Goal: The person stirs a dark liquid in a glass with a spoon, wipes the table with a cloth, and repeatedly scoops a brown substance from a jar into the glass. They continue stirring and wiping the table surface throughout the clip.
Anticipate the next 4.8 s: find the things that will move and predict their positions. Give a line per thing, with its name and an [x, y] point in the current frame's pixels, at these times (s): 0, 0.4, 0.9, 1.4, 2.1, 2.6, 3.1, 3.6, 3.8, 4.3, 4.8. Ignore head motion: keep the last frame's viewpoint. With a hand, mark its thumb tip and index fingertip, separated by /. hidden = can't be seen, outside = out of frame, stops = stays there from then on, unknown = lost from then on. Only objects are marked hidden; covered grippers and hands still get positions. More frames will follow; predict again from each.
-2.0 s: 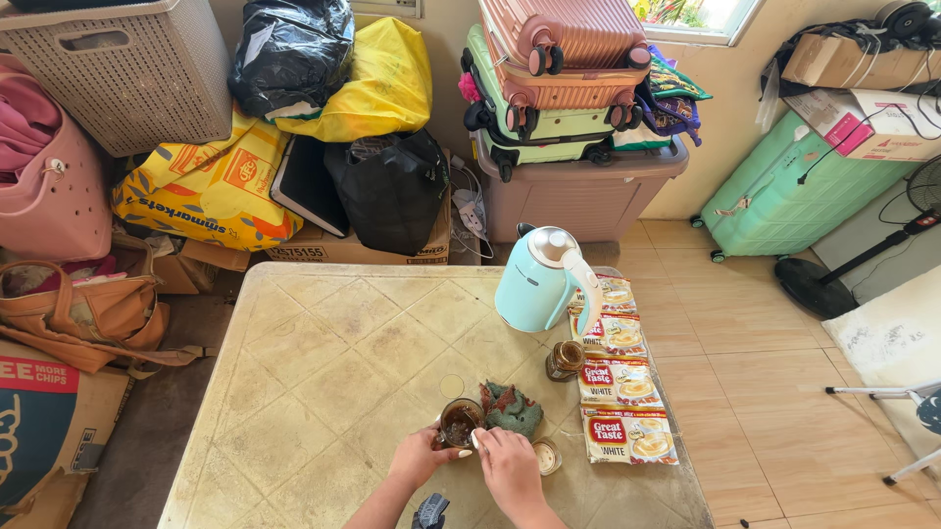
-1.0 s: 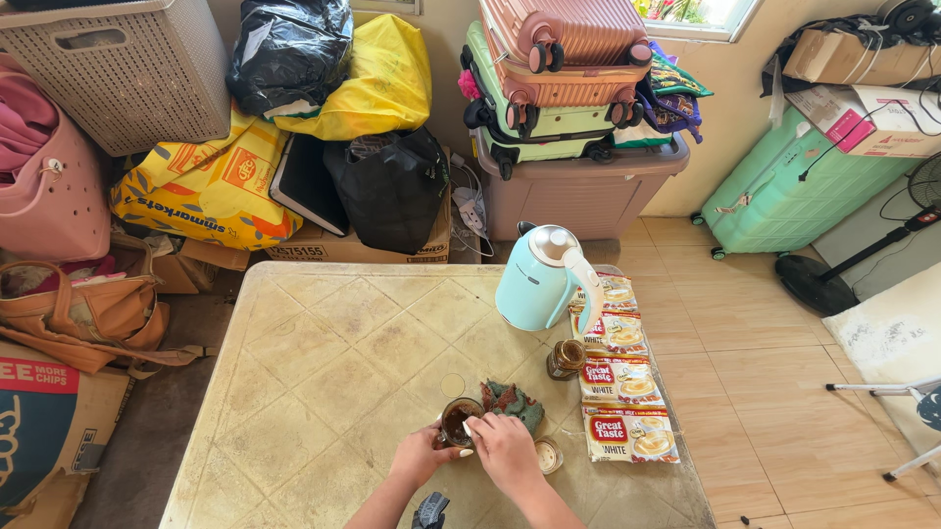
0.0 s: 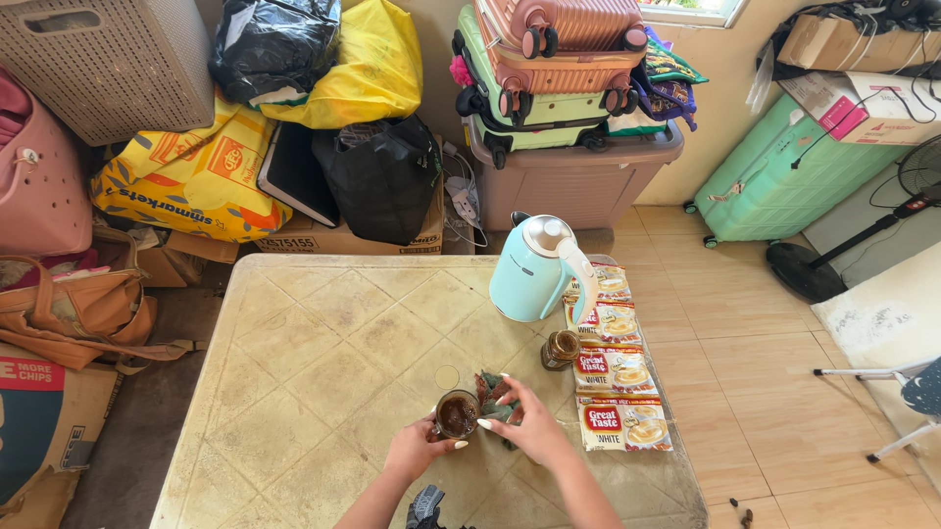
glass mug of dark coffee: [456, 416] [456, 410] [423, 397] stops
metal spoon: [475, 419] [485, 415] [455, 391] [453, 405] stops
small brown coffee jar: [559, 350] [559, 350] [561, 347] [482, 349] [440, 372] [436, 373] [435, 368] [449, 370] [457, 364] [467, 311] [465, 295]
left hand: [457, 447]/[439, 443] [454, 440]/[433, 441] [424, 424]/[402, 436] [419, 429]/[398, 435] [425, 430]/[406, 406] [422, 430]/[405, 415] [424, 432]/[408, 413] [423, 429]/[409, 410] [424, 426]/[410, 407] [416, 433]/[397, 424] [421, 427]/[394, 424]
right hand: [487, 426]/[506, 378] [554, 365]/[573, 357] [542, 352]/[573, 344] [473, 369]/[488, 334] [451, 394]/[444, 348] [453, 388]/[437, 346] [451, 381]/[435, 342] [452, 390]/[452, 349] [456, 383]/[460, 347] [452, 323]/[478, 301] [465, 339]/[488, 311]

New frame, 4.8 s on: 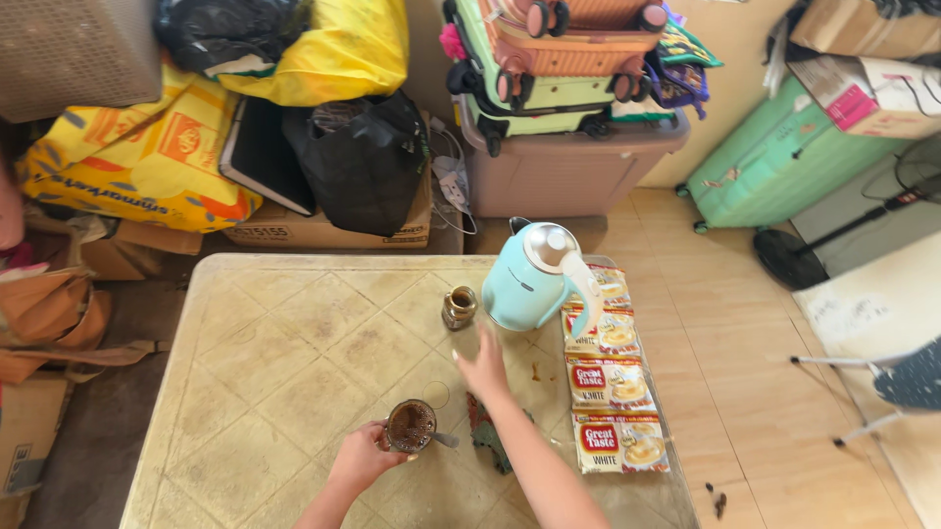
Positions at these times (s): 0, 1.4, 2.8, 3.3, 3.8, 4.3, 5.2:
glass mug of dark coffee: [410, 426] [403, 428] [173, 446] [233, 444] [355, 425] [336, 414] [370, 431]
metal spoon: [441, 438] [433, 437] [219, 444] [272, 444] [391, 435] [373, 421] [404, 441]
green and red cloth: [490, 433] [499, 358] [196, 414] [417, 396] [401, 429] [412, 430] [449, 469]
left hand: [408, 456]/[380, 453] [402, 457]/[374, 461] [167, 488]/[129, 501] [227, 482]/[194, 494] [347, 456]/[321, 457] [328, 448]/[301, 452] [361, 463]/[341, 462]
right hand: [456, 354]/[481, 323] [481, 363]/[501, 332] [184, 445]/[169, 412] [410, 400]/[419, 367] [419, 411]/[415, 398] [406, 441]/[413, 415] [411, 474]/[439, 427]

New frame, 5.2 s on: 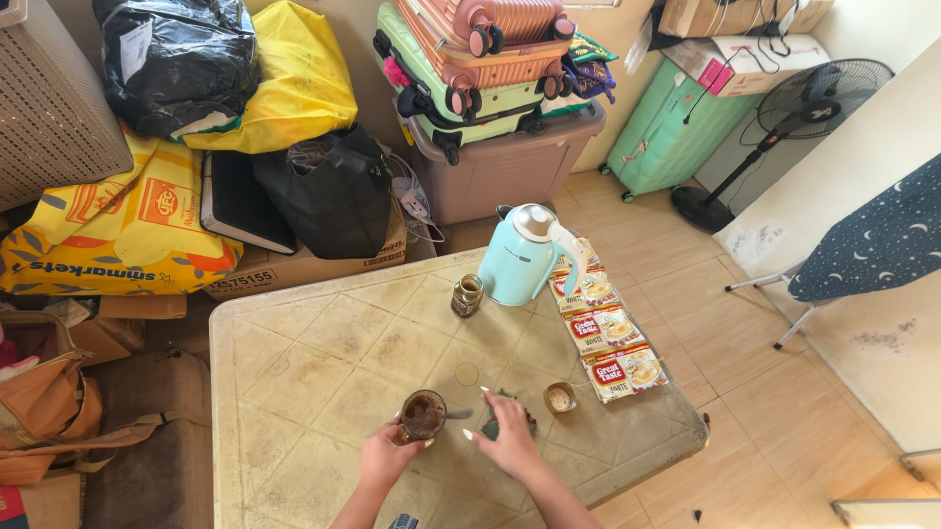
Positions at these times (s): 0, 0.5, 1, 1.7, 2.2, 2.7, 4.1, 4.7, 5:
metal spoon: [454, 416] [435, 420] [436, 418] [437, 418] [433, 421] [429, 419] [430, 428] [433, 428] [438, 420]
right hand: [473, 436]/[486, 391] [443, 431]/[436, 417] [453, 427]/[446, 419] [450, 426]/[447, 417] [447, 425]/[439, 415] [446, 433]/[435, 420] [444, 434]/[435, 423] [443, 432]/[438, 422] [448, 425]/[444, 414]

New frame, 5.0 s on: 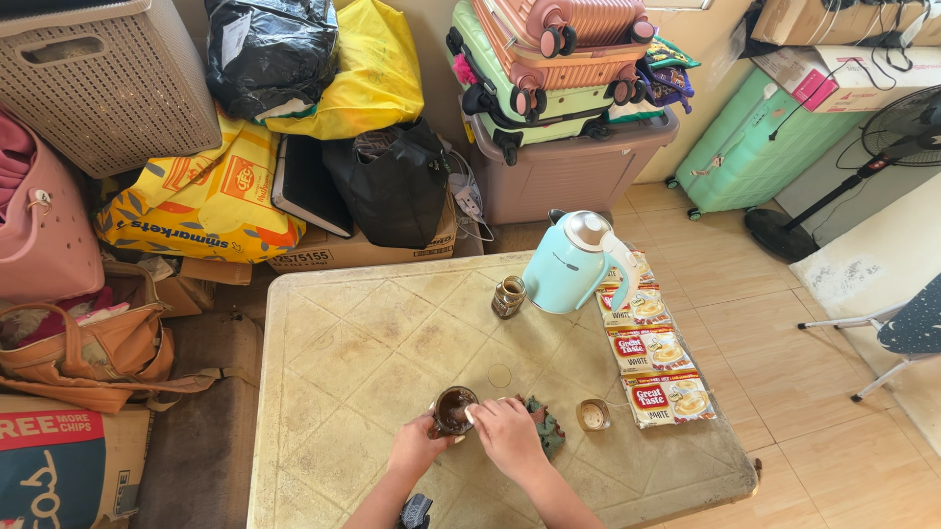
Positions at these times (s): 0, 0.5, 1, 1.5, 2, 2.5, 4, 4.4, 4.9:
metal spoon: [466, 413] [461, 411] [458, 417] [477, 412] [502, 409] [514, 393] [465, 420] stops
right hand: [475, 418]/[472, 408] [474, 423]/[468, 410] [469, 426]/[461, 415] [492, 411]/[490, 406] [533, 402]/[518, 404] [553, 391]/[536, 392] [472, 429]/[470, 416] stops

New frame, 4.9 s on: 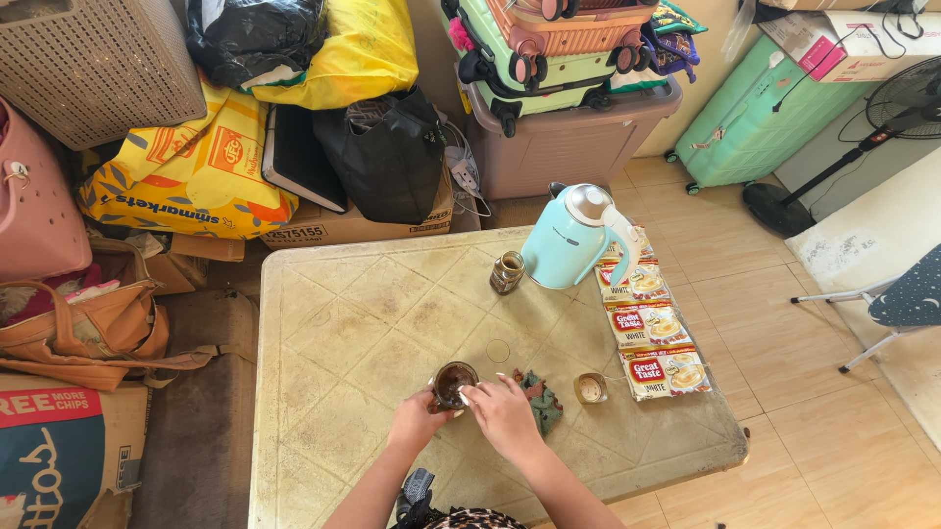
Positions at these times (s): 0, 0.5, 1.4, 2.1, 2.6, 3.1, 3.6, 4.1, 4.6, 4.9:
glass mug of dark coffee: [453, 386] [453, 387] [454, 387] [452, 385] [455, 384] [471, 369] [463, 369] [458, 361] [446, 347] [436, 337]
metal spoon: [460, 392] [459, 390] [462, 393] [481, 394] [481, 400] [492, 384] [482, 390] [481, 379] [473, 353] [465, 335]
green and red cloth: [541, 401] [541, 401] [541, 401] [533, 410] [528, 413] [510, 382] [497, 369] [480, 399] [477, 384] [458, 392]
left hand: [454, 414]/[440, 405] [455, 414]/[441, 403] [455, 413]/[440, 403] [456, 412]/[440, 399] [457, 413]/[430, 420] [474, 402]/[442, 404] [464, 404]/[427, 402] [459, 390]/[436, 396] [456, 374]/[424, 391] [457, 366]/[422, 381]
right hand: [470, 400]/[465, 389] [469, 399]/[463, 387] [469, 401]/[467, 394] [514, 393]/[520, 353] [524, 391]/[531, 376] [508, 355]/[488, 343] [486, 333]/[456, 333] [486, 361]/[453, 363] [494, 356]/[474, 337] [454, 379]/[462, 346]

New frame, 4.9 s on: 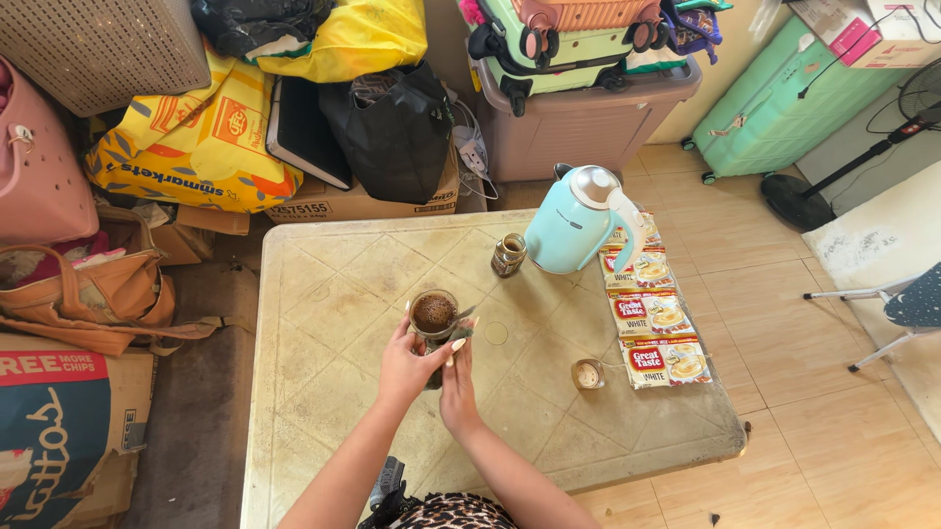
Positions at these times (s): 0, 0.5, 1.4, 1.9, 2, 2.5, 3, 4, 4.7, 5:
glass mug of dark coffee: [432, 316] [414, 313] [330, 348] [363, 349] [380, 347] [442, 346] [475, 342] [534, 341] stops
metal spoon: [462, 316] [439, 313] [358, 352] [390, 355] [405, 355] [470, 356] [501, 348] [558, 345] [581, 343] [590, 341]
green and red cloth: [441, 367] [485, 365] [348, 391] [531, 389] [532, 388] [441, 410] [559, 379] [629, 402] stops
left hand: [452, 346]/[417, 360] [427, 338]/[396, 359] [338, 377]/[309, 397] [371, 376]/[340, 391] [385, 375]/[356, 388] [442, 373]/[420, 380] [481, 368]/[456, 378] [528, 370]/[515, 359] stops
right hand: [449, 359]/[459, 326] [508, 352]/[496, 343] [323, 425]/[318, 397] [521, 411]/[522, 387] [524, 411]/[527, 387] [414, 444]/[403, 419] [551, 412]/[545, 390] [569, 362]/[561, 343] [606, 339]/[590, 340] [624, 341]/[607, 339]

